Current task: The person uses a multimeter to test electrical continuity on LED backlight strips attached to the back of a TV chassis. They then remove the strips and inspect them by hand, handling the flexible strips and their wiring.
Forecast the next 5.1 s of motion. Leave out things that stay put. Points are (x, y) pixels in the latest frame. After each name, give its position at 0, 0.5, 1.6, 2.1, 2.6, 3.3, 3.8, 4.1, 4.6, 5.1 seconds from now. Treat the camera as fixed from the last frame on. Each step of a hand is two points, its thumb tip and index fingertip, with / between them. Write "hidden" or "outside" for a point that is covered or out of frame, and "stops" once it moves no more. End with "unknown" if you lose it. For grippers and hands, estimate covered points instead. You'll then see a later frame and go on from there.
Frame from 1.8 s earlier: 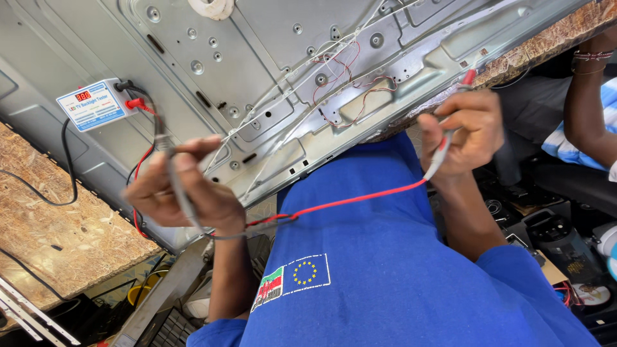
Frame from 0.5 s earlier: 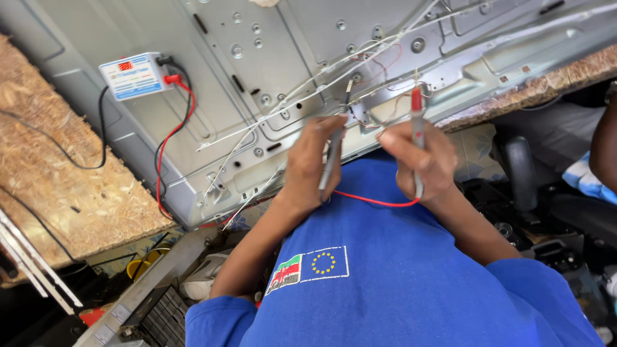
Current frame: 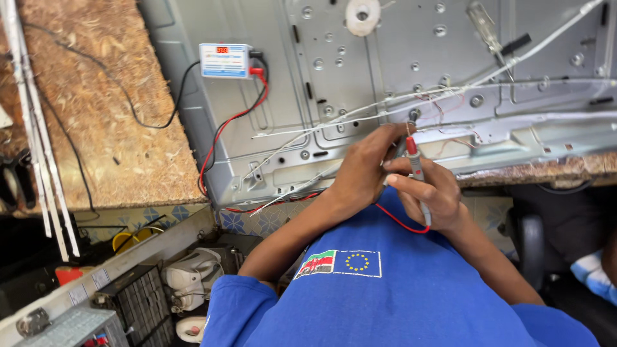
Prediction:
red test probe: (415, 169) (403, 162) (284, 84) (294, 92) stops
black test probe: (397, 147) (403, 117) (309, 56) stops
white LED backlight strip: (448, 124) (448, 124) (448, 124) (448, 124) (463, 119) (472, 148) (464, 157) (467, 158) (482, 147) (472, 144)
left hand: (410, 158)/(414, 130) (229, 76)/(232, 37) (233, 92)/(216, 74) (507, 180)/(507, 164) (582, 124)/(591, 109) outside outside outside outside outside
right hand: (397, 177)/(386, 178) (388, 174)/(381, 174) (305, 99)/(287, 93) (341, 156)/(332, 144) outside outside outside outside outside outside

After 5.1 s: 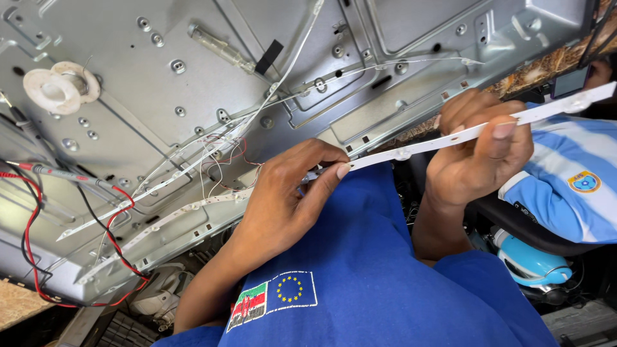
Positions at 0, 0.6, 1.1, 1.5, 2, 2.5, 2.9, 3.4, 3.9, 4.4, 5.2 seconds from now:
white LED backlight strip: (253, 193) (251, 193) (251, 194) (249, 194) (250, 195) (252, 195) (262, 196) (266, 229) (258, 251) (264, 228) (266, 200)
left hand: (344, 167)/(348, 169) (350, 159)/(349, 169) (355, 159)/(350, 171) (360, 156)/(360, 168) (362, 157)/(362, 170) (364, 160)/(363, 177) (372, 169)/(372, 185) (412, 206)/(404, 177) (388, 193)/(408, 160) (397, 184)/(413, 154) (387, 173)/(403, 143)
right hand: (502, 121)/(469, 134) (479, 140)/(453, 130) (477, 144)/(450, 129) (472, 148)/(442, 133) (473, 153)/(444, 137) (483, 156)/(451, 132) (542, 160)/(490, 151) (539, 147)/(478, 140) (543, 135)/(500, 146) (545, 144)/(502, 120) (515, 135)/(497, 138)

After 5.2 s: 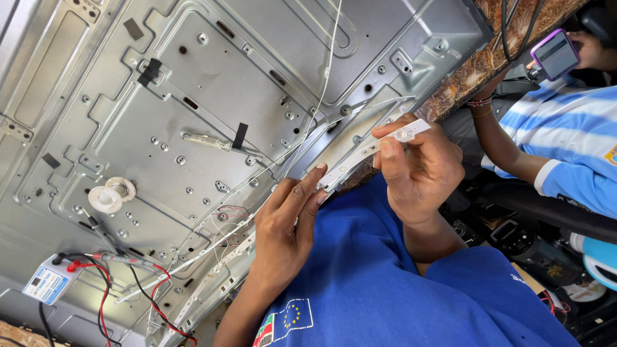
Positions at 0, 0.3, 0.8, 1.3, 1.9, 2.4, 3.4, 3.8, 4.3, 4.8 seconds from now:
white LED backlight strip: (254, 241) (251, 240) (242, 248) (237, 266) (241, 260) (240, 247) (242, 249) (248, 246) (238, 254) (238, 256)
left hand: (319, 194)/(322, 168) (321, 192)/(323, 166) (318, 200)/(319, 175) (309, 211)/(308, 186) (315, 240)/(299, 225) (250, 245)/(270, 227) (258, 240)/(274, 222) (260, 237)/(279, 225) (253, 239)/(280, 226) (251, 246)/(281, 229)
right hand: (390, 139)/(390, 143) (392, 137)/(385, 133) (369, 142)/(357, 147) (325, 179)/(339, 199) (336, 161)/(346, 183) (353, 146)/(363, 167) (304, 195)/(307, 209) (316, 178)/(318, 192) (299, 180)/(304, 195) (309, 185)/(313, 188)

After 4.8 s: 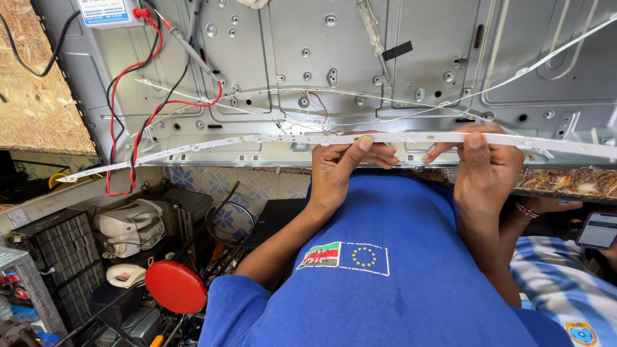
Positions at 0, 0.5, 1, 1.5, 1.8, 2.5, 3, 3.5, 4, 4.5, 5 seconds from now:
white LED backlight strip: (333, 139) (312, 128) (307, 126) (305, 129) (302, 128) (304, 127) (306, 126) (369, 126) (316, 150) (310, 153) (305, 167)
left hand: (369, 140)/(391, 152) (355, 137)/(373, 127) (348, 134)/(365, 123) (364, 136)/(365, 121) (364, 133)/(365, 119) (365, 134)/(366, 120) (368, 133)/(368, 120) (277, 128)/(294, 127) (261, 146)/(274, 147) (270, 156)/(280, 143) (273, 172)/(274, 159)
right hand: (474, 137)/(446, 146) (446, 135)/(425, 155) (421, 143)/(415, 146) (382, 130)/(387, 149) (382, 127)/(387, 149) (384, 128)/(391, 152) (389, 127)/(393, 151) (420, 121)/(418, 140) (318, 145)/(313, 148) (308, 151)/(303, 143) (303, 174)/(301, 156)

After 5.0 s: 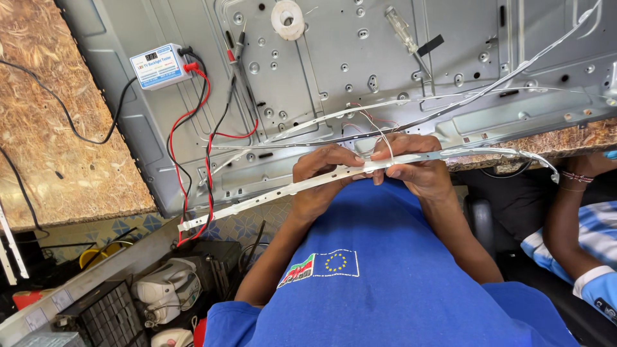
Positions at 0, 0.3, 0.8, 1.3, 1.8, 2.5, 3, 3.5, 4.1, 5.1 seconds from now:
white LED backlight strip: (388, 163) (389, 166) (382, 156) (373, 144) (371, 144) (370, 145) (375, 131) (374, 136) (379, 125) (389, 125)
left hand: (360, 173)/(358, 161) (362, 177)/(362, 164) (354, 163)/(355, 154) (347, 152)/(349, 145) (345, 151)/(348, 145) (342, 152)/(346, 146) (325, 141)/(334, 135) (326, 141)/(339, 139) (298, 137)/(315, 129) (314, 141)/(329, 141)
right hand: (385, 172)/(376, 157) (385, 176)/(378, 161) (378, 157)/(366, 155) (371, 140)/(361, 144) (371, 141)/(361, 143) (369, 142)/(360, 144) (384, 126)/(371, 130) (362, 137)/(354, 134) (385, 121)/(372, 120) (360, 131)/(355, 130)

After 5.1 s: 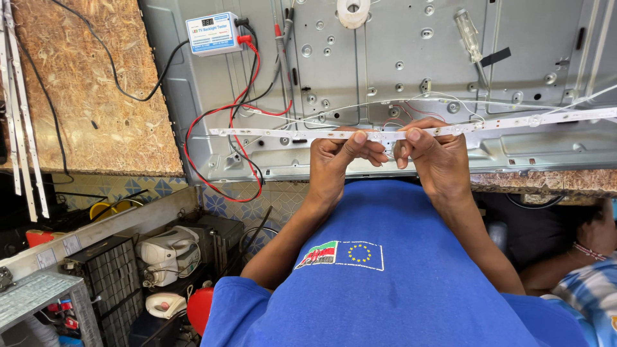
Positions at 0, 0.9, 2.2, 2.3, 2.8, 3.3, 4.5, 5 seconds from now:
white LED backlight strip: (443, 131) (459, 122) (442, 133) (443, 133) (455, 136) (456, 136) (466, 137) (455, 139)
left hand: (364, 134)/(378, 137) (286, 134)/(309, 134) (280, 139)/(301, 149) (284, 141)/(303, 149) (302, 140)/(317, 137) (323, 141)/(325, 123) (310, 134)/(322, 117) (384, 150)/(386, 134)
right hand: (409, 132)/(403, 130) (446, 118)/(450, 132) (447, 128)/(448, 132) (447, 129)/(446, 132) (447, 131)/(445, 134) (444, 133)/(441, 133) (434, 134)/(428, 129) (412, 142)/(406, 141)

